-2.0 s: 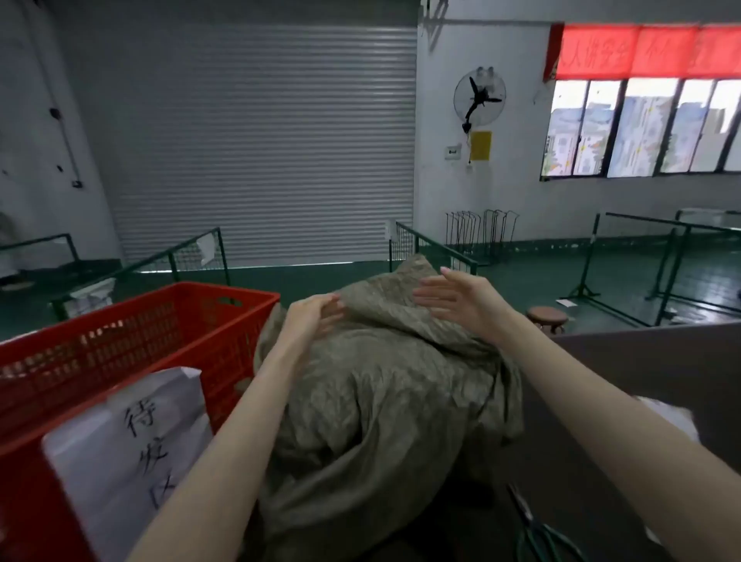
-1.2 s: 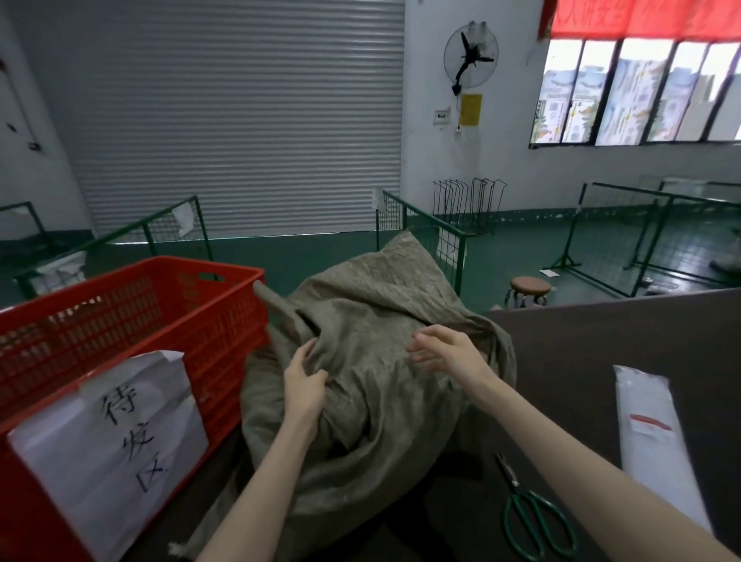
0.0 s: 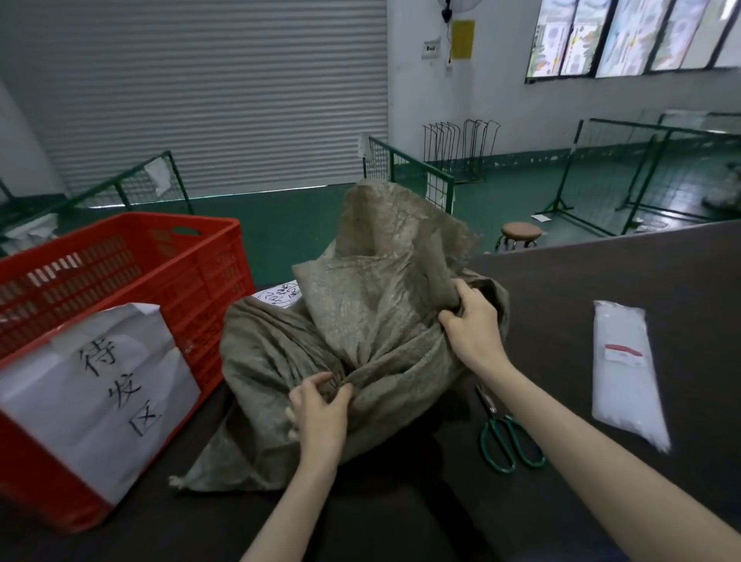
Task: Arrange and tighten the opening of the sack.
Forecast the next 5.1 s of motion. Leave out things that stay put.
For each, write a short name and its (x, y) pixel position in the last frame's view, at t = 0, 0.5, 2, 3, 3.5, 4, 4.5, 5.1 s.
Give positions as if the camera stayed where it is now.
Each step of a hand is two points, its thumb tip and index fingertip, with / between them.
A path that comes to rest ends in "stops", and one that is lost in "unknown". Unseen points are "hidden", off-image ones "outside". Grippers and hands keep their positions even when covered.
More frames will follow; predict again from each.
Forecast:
gray-green woven sack: (359, 342) (362, 365) (371, 401) (366, 402) (371, 394) stops
left hand: (345, 385)/(333, 375) (374, 375)/(399, 383) (348, 430)/(355, 412) (339, 419)/(365, 422) (380, 391)/(393, 403) (372, 401)/(376, 401) (375, 374)/(399, 396) (389, 402)/(398, 394)
right hand: (442, 313)/(437, 283) (420, 403)/(419, 397) (416, 425)/(401, 409) (373, 437)/(392, 380) (363, 457)/(360, 445) (410, 406)/(421, 379) (383, 421)/(377, 402) (419, 390)/(412, 379)

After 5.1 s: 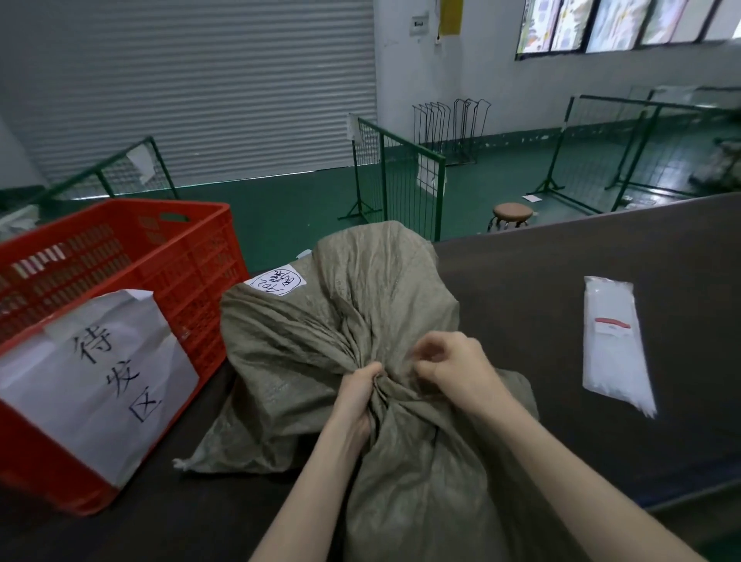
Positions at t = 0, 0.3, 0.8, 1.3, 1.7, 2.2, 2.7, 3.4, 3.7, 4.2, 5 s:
gray-green woven sack: (365, 371) (367, 364) (364, 364) (370, 369) (374, 373) (377, 375) (378, 380) (380, 378) (382, 379) (384, 380) (375, 364)
left hand: (387, 379)/(396, 371) (384, 381)/(391, 371) (386, 353)/(421, 370) (399, 384)/(411, 382) (398, 385)/(411, 389) (406, 390)/(429, 397) (413, 388)/(437, 398) (414, 385)/(444, 406) (419, 390)/(438, 399) (433, 390)/(429, 404) (417, 360)/(420, 362)
right hand: (416, 366)/(409, 355) (421, 383)/(425, 364) (401, 396)/(385, 377) (441, 356)/(439, 343) (426, 392)/(420, 378) (401, 398)/(402, 375) (409, 407)/(418, 366) (410, 435)/(407, 410) (417, 437)/(414, 403) (419, 438)/(429, 425) (397, 418)/(409, 395)

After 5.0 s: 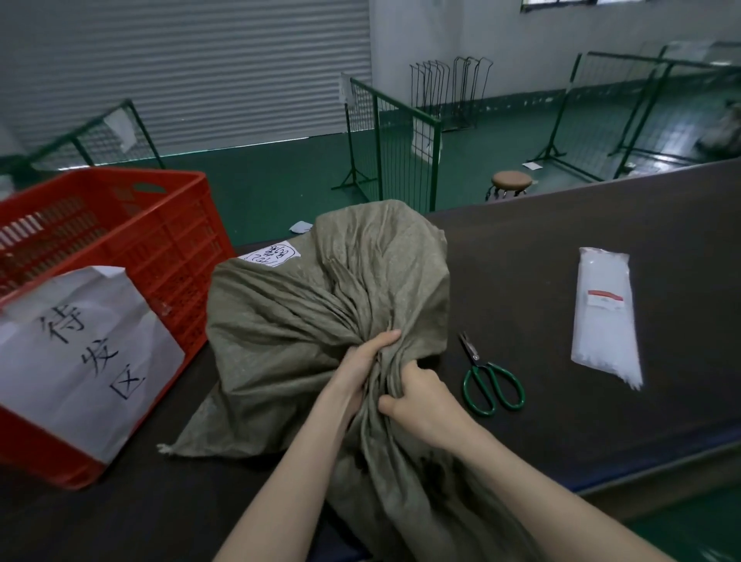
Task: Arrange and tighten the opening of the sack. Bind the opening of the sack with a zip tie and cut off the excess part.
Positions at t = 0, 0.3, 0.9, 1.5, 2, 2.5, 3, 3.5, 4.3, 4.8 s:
gray-green woven sack: (359, 342) (343, 331) (347, 340) (345, 347) (348, 359) stops
left hand: (402, 337)/(406, 339) (360, 344)/(365, 342) (366, 334)/(367, 339) (369, 340)/(369, 338) (371, 350)/(379, 353) (380, 349)/(398, 363) (381, 377)/(390, 379) (387, 383)/(387, 368) (378, 370)/(374, 351) (375, 372)/(375, 361)
right hand: (379, 396)/(393, 373) (353, 384)/(368, 359) (377, 421)/(375, 387) (432, 472)/(421, 468) (407, 502)/(412, 418) (379, 423)/(370, 408) (386, 453)/(379, 427) (468, 356)/(464, 355) (621, 383)/(642, 382) (630, 385)/(648, 382)

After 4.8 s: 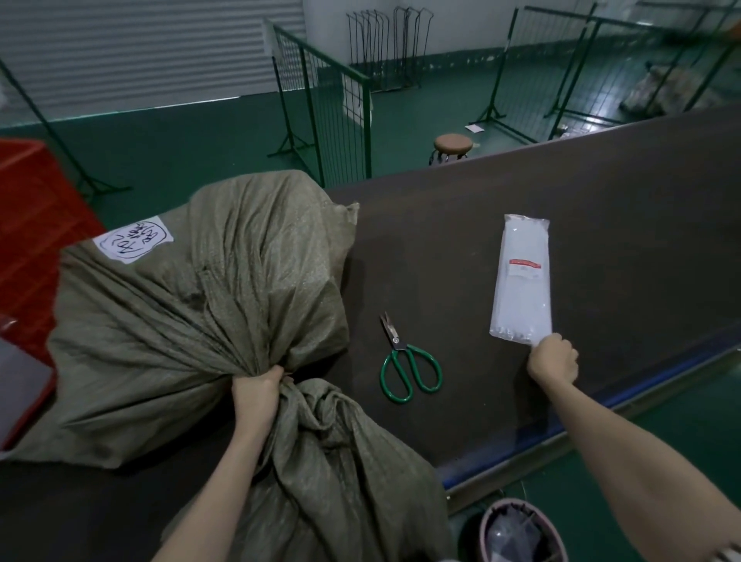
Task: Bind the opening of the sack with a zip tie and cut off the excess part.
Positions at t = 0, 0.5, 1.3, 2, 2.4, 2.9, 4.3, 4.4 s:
gray-green woven sack: (243, 359) (247, 357) (246, 355) (239, 364) (237, 367) (234, 372) stops
pack of white zip ties: (522, 279) (519, 276) (509, 274) (500, 286) stops
white zip tie: hidden hidden hidden (451, 353) (417, 374) (327, 362) (380, 381) (386, 389)
left hand: (278, 371)/(278, 358) (280, 372)/(283, 364) (281, 374)/(284, 365) (290, 374)/(285, 359) (284, 387)/(294, 379) (283, 386)/(291, 383) (235, 421)/(246, 413) (212, 430)/(222, 415)
right hand: (539, 354)/(556, 349) (525, 346)/(526, 353) (479, 339)/(479, 334) (376, 332)/(378, 338) (283, 347)/(263, 317) (329, 366)/(324, 372) (295, 400)/(292, 409) (294, 396)/(292, 405)

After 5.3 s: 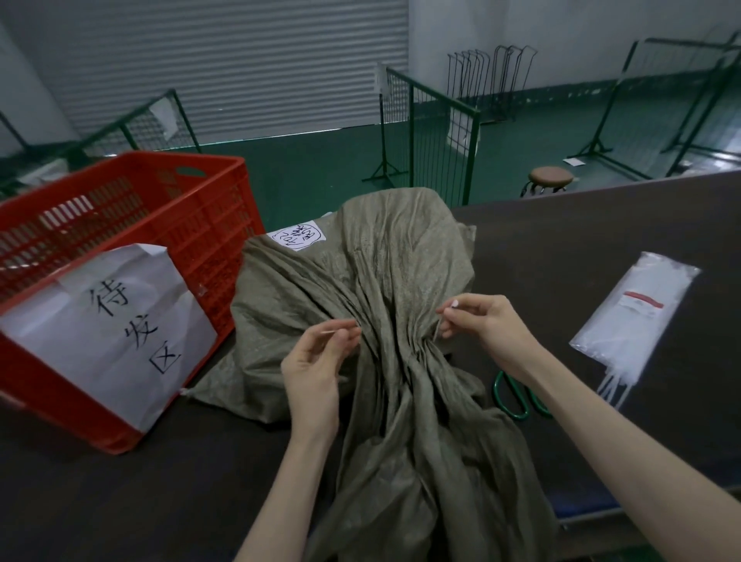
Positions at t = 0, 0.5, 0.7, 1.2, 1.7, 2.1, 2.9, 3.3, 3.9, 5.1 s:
white zip tie: (439, 324) (406, 305) (414, 313) (414, 320) (404, 323) (409, 333) (405, 329) (402, 340) (400, 352) (366, 361)
left hand: (342, 331)/(348, 326) (391, 310)/(402, 319) (398, 316)/(401, 321) (401, 322)/(399, 323) (398, 325)/(397, 328) (400, 325)/(398, 330) (398, 342)/(388, 343) (396, 358)/(388, 356) (384, 339)/(393, 352) (322, 365)/(338, 359)
right hand: (444, 315)/(439, 315) (422, 308)/(422, 305) (424, 311)/(427, 310) (424, 317)/(423, 318) (396, 334)/(410, 327) (411, 311)/(423, 331) (451, 232)/(448, 255) (451, 223)/(452, 242) (455, 214)/(449, 250) (520, 404)/(534, 388)

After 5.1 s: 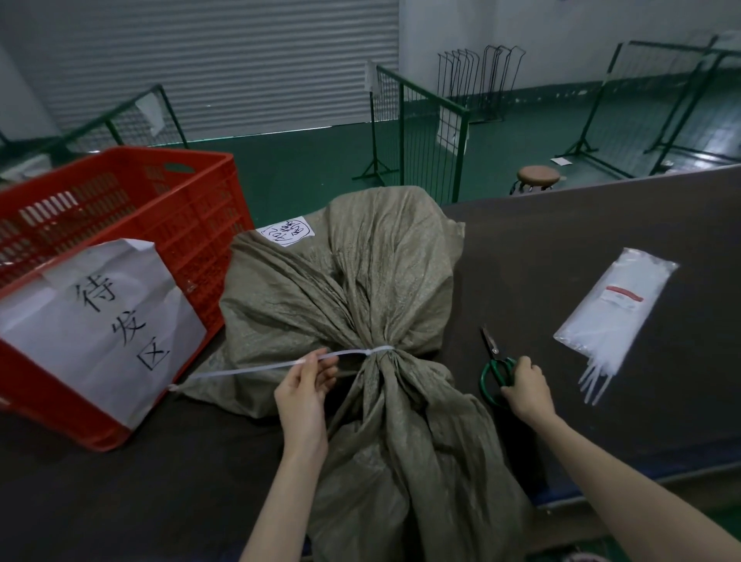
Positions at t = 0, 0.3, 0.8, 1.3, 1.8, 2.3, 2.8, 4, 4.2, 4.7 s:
green-handled scissors: (498, 367) (493, 368) (473, 332) (420, 416) (404, 387) (407, 391) (483, 343) (521, 377) stops
white zip tie: (353, 352) (354, 351) (361, 345) (363, 337) (359, 342) (360, 340) (384, 342) stops
white zip tie tail: hidden hidden hidden hidden hidden hidden (310, 324) (379, 334) (439, 340) outside
left hand: (310, 357)/(326, 351) (312, 352)/(328, 346) (320, 333)/(338, 331) (329, 317)/(344, 314) (329, 346)/(345, 339) (315, 336)/(332, 330) (336, 327)/(354, 336) (420, 342)/(429, 344) (454, 352)/(465, 356) (569, 453)/(580, 450)
right hand: (504, 394)/(517, 378) (489, 382)/(519, 375) (434, 352)/(445, 314) (413, 374)/(383, 428) (401, 353)/(373, 394) (392, 373)/(379, 400) (468, 335)/(445, 330) (460, 370)/(456, 375) (511, 381)/(498, 387) outside

